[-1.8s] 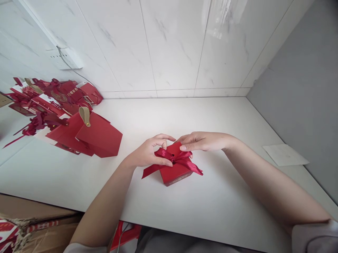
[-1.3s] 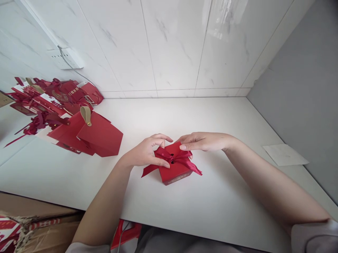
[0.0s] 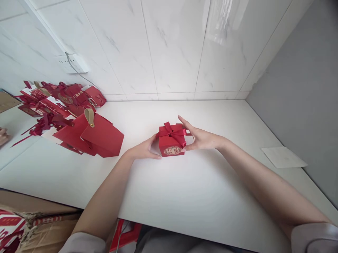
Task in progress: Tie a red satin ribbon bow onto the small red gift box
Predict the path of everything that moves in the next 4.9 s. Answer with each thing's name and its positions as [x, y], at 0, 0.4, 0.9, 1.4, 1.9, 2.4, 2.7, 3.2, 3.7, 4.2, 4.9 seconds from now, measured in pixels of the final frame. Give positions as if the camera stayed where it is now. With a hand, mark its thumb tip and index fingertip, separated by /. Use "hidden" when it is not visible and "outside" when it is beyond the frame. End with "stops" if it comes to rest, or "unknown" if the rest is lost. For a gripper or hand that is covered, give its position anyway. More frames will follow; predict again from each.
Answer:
small red gift box with satin bow: [172, 141] [172, 132] [164, 127] [158, 126] [159, 128] [167, 138] [170, 132] [171, 129] [169, 132] [167, 134] [164, 146]
left hand: [164, 157]/[167, 132] [169, 145]/[160, 124] [164, 140]/[152, 122] [161, 139]/[146, 121] [163, 141]/[148, 124] [160, 151]/[161, 128] [149, 131]/[151, 133] [166, 136]/[169, 145] [148, 128]/[146, 137] [151, 134]/[148, 137] [153, 133]/[153, 133]
right hand: [183, 151]/[178, 116] [179, 144]/[177, 123] [178, 138]/[178, 137] [169, 147]/[163, 144] [169, 142]/[162, 144] [172, 150]/[179, 120] [172, 143]/[183, 118] [173, 141]/[187, 116] [174, 143]/[184, 117] [171, 146]/[185, 119] [175, 155]/[179, 123]

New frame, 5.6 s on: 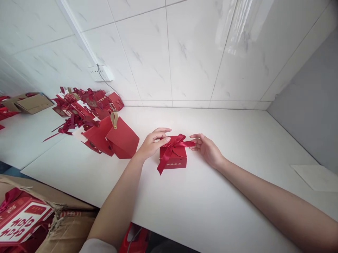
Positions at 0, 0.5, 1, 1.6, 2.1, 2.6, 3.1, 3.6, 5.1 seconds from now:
left hand: [169, 138]/[166, 146] [168, 136]/[166, 149] [174, 143]/[162, 152] [174, 146]/[157, 149] [175, 145]/[159, 151] [171, 137]/[173, 146] [173, 140]/[173, 148] [175, 145]/[168, 153] [176, 149]/[159, 151]
right hand: [199, 134]/[191, 139] [190, 146]/[189, 144] [187, 147]/[186, 144] [191, 156]/[189, 148] [192, 167]/[190, 167] [179, 178]/[163, 169] [180, 169]/[172, 178] [194, 176]/[199, 183] [182, 178]/[176, 186]

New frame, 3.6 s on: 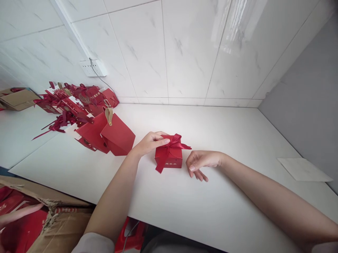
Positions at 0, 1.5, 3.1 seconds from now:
small red gift box with satin bow: [169, 153] [169, 152] [173, 138]
left hand: [171, 141]/[163, 149] [172, 145]/[155, 147] [171, 146]/[166, 123]
right hand: [189, 170]/[193, 177] [178, 173]/[172, 180] [201, 133]/[187, 126]

